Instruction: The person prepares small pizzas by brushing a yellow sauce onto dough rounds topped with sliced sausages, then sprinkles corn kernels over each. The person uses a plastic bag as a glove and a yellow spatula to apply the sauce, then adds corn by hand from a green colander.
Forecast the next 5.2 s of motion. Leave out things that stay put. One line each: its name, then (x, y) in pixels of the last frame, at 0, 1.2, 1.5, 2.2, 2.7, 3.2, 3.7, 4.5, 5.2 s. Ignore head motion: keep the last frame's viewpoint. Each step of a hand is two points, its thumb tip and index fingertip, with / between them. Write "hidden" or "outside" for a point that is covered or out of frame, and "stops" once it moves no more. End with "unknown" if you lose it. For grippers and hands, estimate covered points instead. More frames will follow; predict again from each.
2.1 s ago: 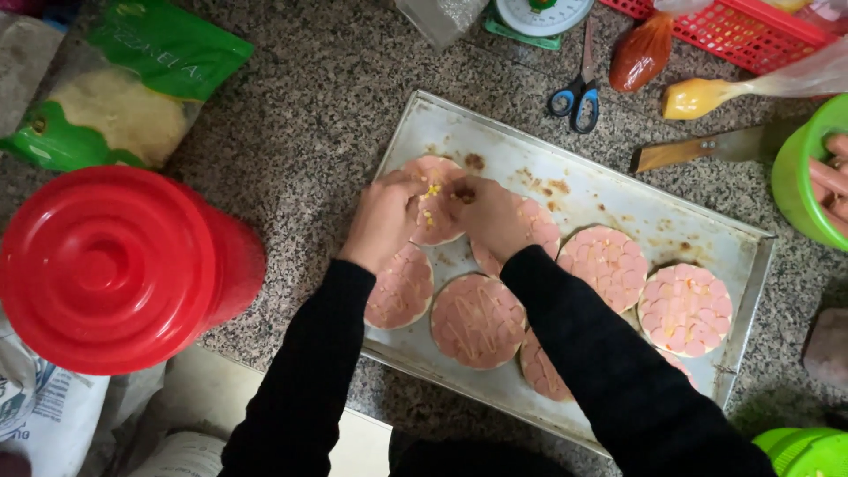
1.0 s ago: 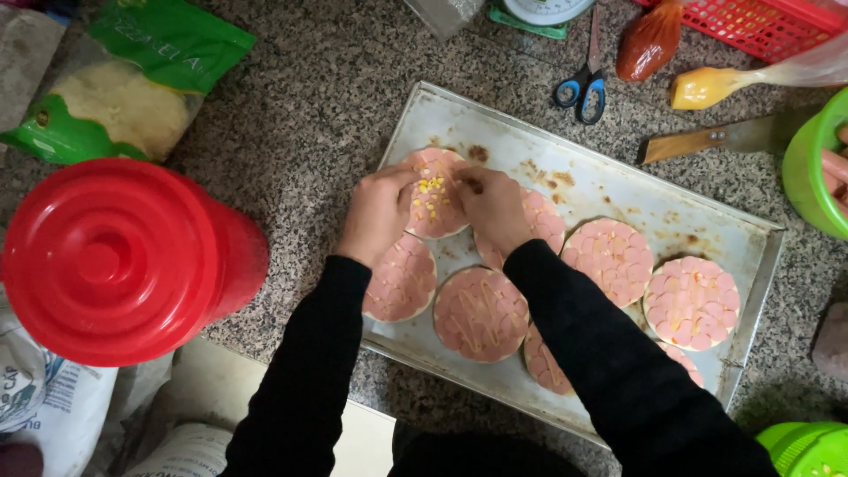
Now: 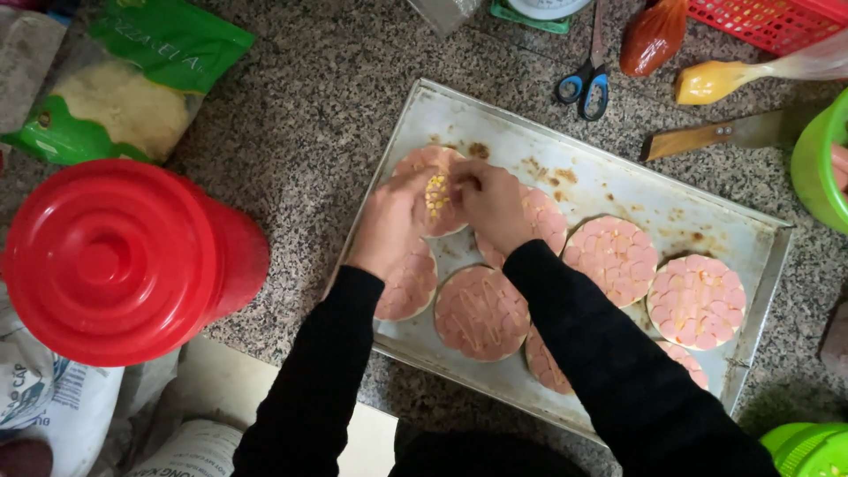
left hand: (421, 197)/(438, 174) (417, 171)/(409, 169) (402, 214)/(400, 218) (367, 292)/(364, 292) (346, 425)/(339, 441) outside outside/(776, 447) outside/(787, 451) outside/(784, 467)
right hand: (465, 183)/(447, 175) (488, 189)/(471, 172) (491, 196)/(484, 185) (512, 192)/(500, 190) (600, 307)/(576, 306) (839, 446)/(817, 440) (743, 452)/(742, 440) outside/(749, 474) (823, 468)/outside

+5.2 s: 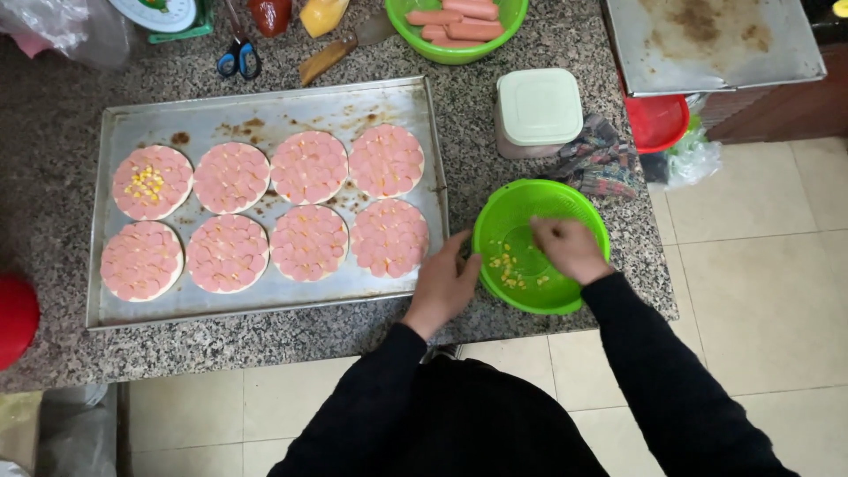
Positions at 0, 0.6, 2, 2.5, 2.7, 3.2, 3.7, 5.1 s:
handful of yellow corn kernels: (554, 235) (514, 226) (220, 171) (205, 166) (203, 167) (195, 164) (189, 162) (164, 141)
left hand: (483, 258)/(474, 235) (434, 242)/(438, 228) (204, 161)/(215, 150) (191, 163)/(209, 154) (192, 167)/(206, 160) (201, 182)/(214, 177) (197, 181)/(209, 175) (216, 166)/(220, 161)
right hand: (529, 226)/(532, 251) (521, 206)/(516, 220) (250, 175)/(254, 170) (256, 160)/(250, 156) (256, 165)/(252, 162) (258, 171)/(250, 166) (253, 165)/(247, 160) (244, 160)/(240, 175)

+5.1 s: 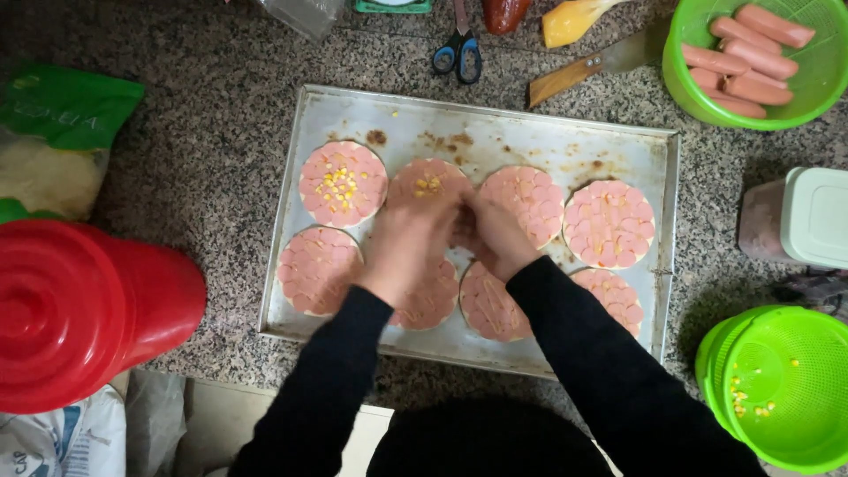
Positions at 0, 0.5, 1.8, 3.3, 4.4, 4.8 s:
left hand: (453, 211)/(454, 204) (430, 189)/(429, 186) (432, 188)/(432, 187) (389, 135)/(386, 116) (437, 189)/(454, 143) (439, 189)/(450, 155)
right hand: (459, 194)/(448, 208) (474, 202)/(468, 212) (470, 199)/(462, 213) (477, 200)/(470, 210) (506, 204)/(496, 219) (519, 221)/(509, 232)

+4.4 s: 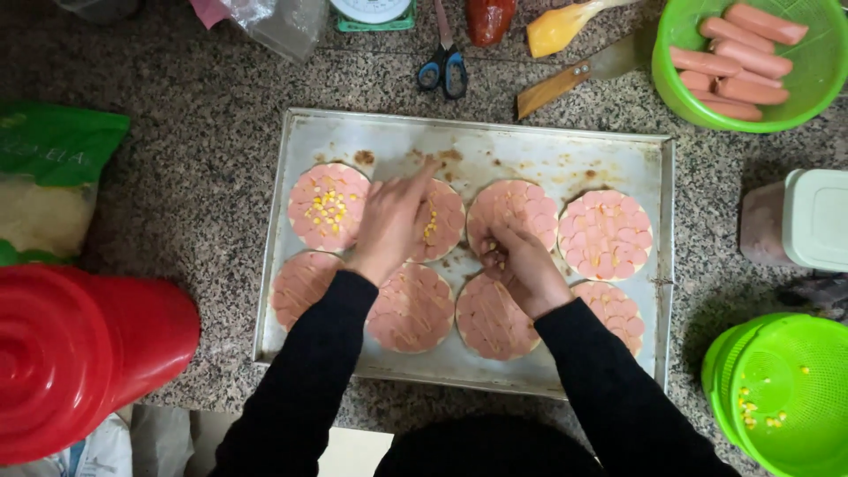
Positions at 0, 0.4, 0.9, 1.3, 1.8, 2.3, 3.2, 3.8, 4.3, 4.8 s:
left hand: (424, 208)/(437, 162) (425, 210)/(434, 176) (584, 352)/(627, 326) outside outside outside/(840, 301) (734, 396)/(709, 351) (769, 417)/(775, 373) (758, 401)/(765, 357) (757, 402)/(763, 358)
right hand: (495, 221)/(485, 236) (508, 237)/(499, 249) (708, 324)/(678, 338) outside outside outside (757, 357)/(748, 341) (790, 386)/(797, 371) (742, 384)/(745, 372) (737, 410)/(725, 391)

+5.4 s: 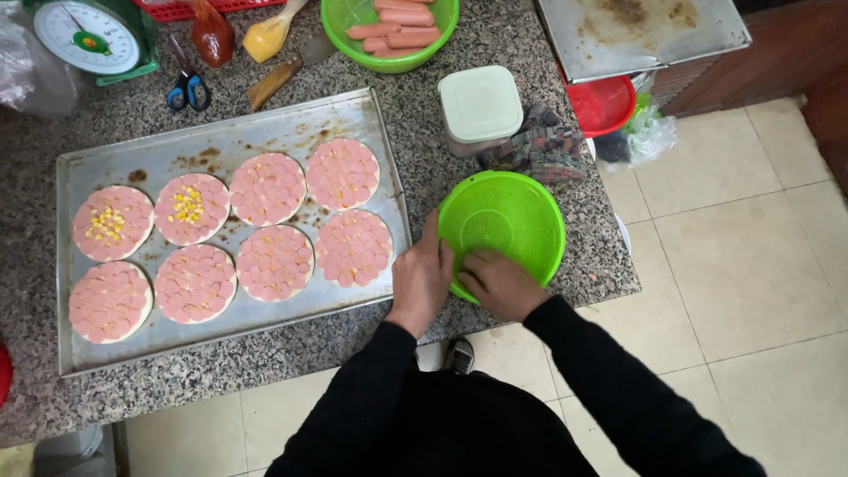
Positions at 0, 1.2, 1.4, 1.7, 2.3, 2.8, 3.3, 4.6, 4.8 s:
handful of yellow corn kernels: hidden (522, 246) (509, 236) (431, 226) (291, 206) (268, 187) (280, 170) (266, 177) (260, 177)
left hand: (440, 245)/(435, 212) (442, 238)/(425, 209) (442, 241)/(433, 215) (418, 253)/(413, 228) (297, 219)/(291, 194) (266, 175)/(265, 168) (250, 167)/(266, 152) (248, 200)/(256, 195) (250, 202)/(256, 195)
right hand: (460, 275)/(463, 272) (511, 212)/(507, 234) (501, 209)/(507, 235) (411, 203)/(411, 228) (278, 177)/(269, 197) (260, 177)/(272, 184) (288, 171)/(279, 168) (287, 188)/(279, 184) (285, 184)/(276, 181)

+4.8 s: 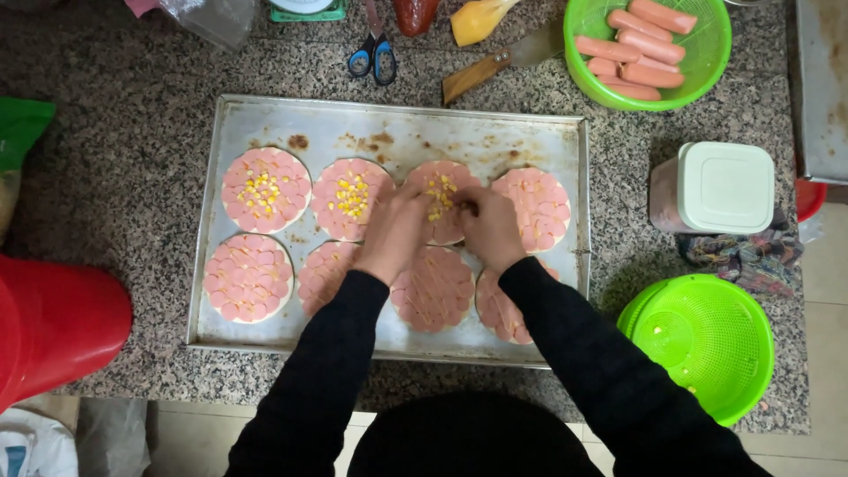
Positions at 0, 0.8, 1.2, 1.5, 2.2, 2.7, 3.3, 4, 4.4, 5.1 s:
left hand: (423, 219)/(430, 212) (419, 195)/(433, 179) (426, 208)/(442, 188) (443, 199)/(462, 178) (439, 236)/(449, 224) (606, 331)/(607, 306) (646, 342)/(655, 299) (652, 342)/(676, 306) (663, 343)/(690, 309) (660, 339)/(687, 308)
right hand: (464, 208)/(451, 199) (476, 204)/(464, 193) (449, 220)/(446, 209) (462, 209)/(454, 200) (532, 225)/(518, 215) (682, 328)/(679, 315) (682, 359)/(673, 349) (655, 392)/(646, 384) (686, 383)/(668, 374) (666, 378)/(651, 370)

